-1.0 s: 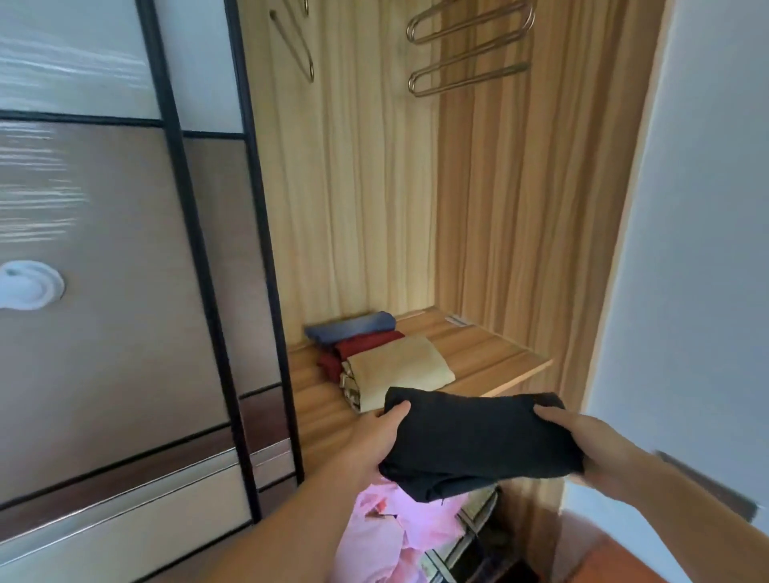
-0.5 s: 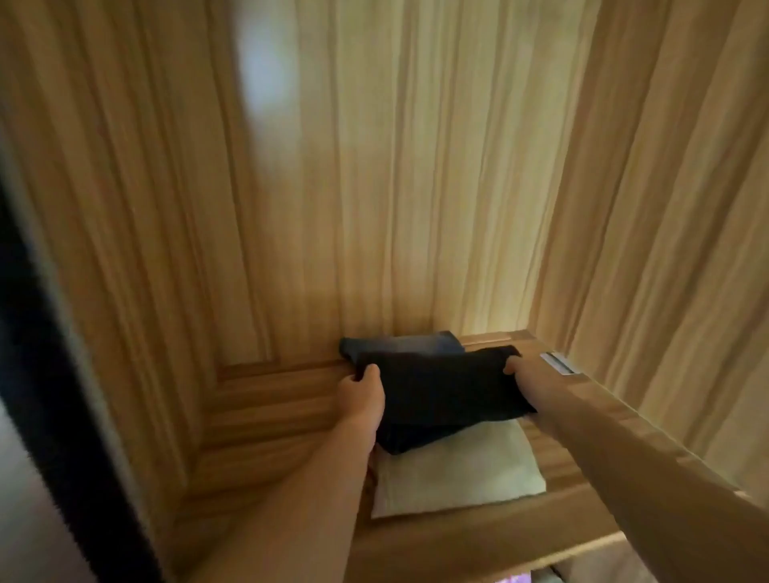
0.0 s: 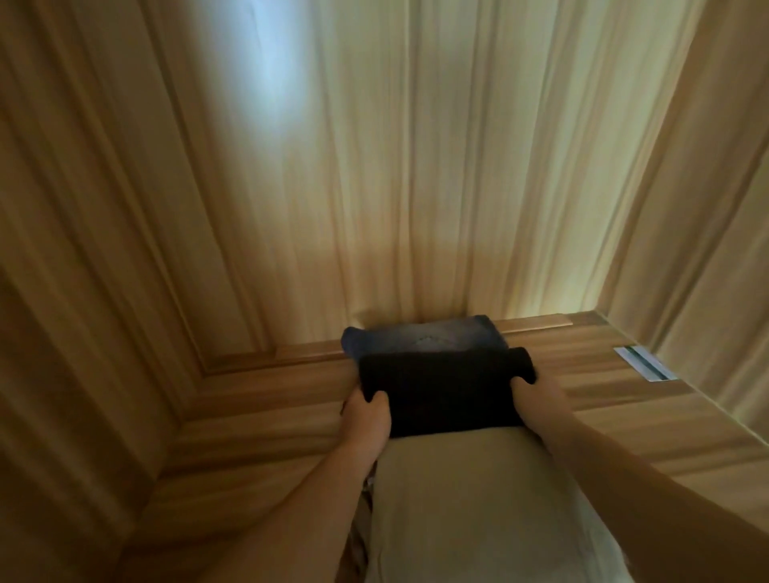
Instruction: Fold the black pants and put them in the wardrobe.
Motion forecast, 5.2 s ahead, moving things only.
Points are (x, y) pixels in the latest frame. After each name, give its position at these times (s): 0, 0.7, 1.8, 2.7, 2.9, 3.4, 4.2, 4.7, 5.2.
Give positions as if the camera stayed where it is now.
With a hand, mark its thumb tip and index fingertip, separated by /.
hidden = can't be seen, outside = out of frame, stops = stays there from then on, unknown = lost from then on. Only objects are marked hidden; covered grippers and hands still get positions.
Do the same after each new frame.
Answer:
folded black pants: (447, 389) (460, 402) (460, 402) (460, 402) (460, 402) hidden hidden hidden hidden
sliding wardrobe door with white latch: hidden hidden hidden outside outside outside (698, 250) outside outside
left hand: (379, 392)/(378, 384) (423, 442)/(407, 375) unknown
right hand: (516, 380)/(511, 374) (557, 441)/(567, 383) unknown

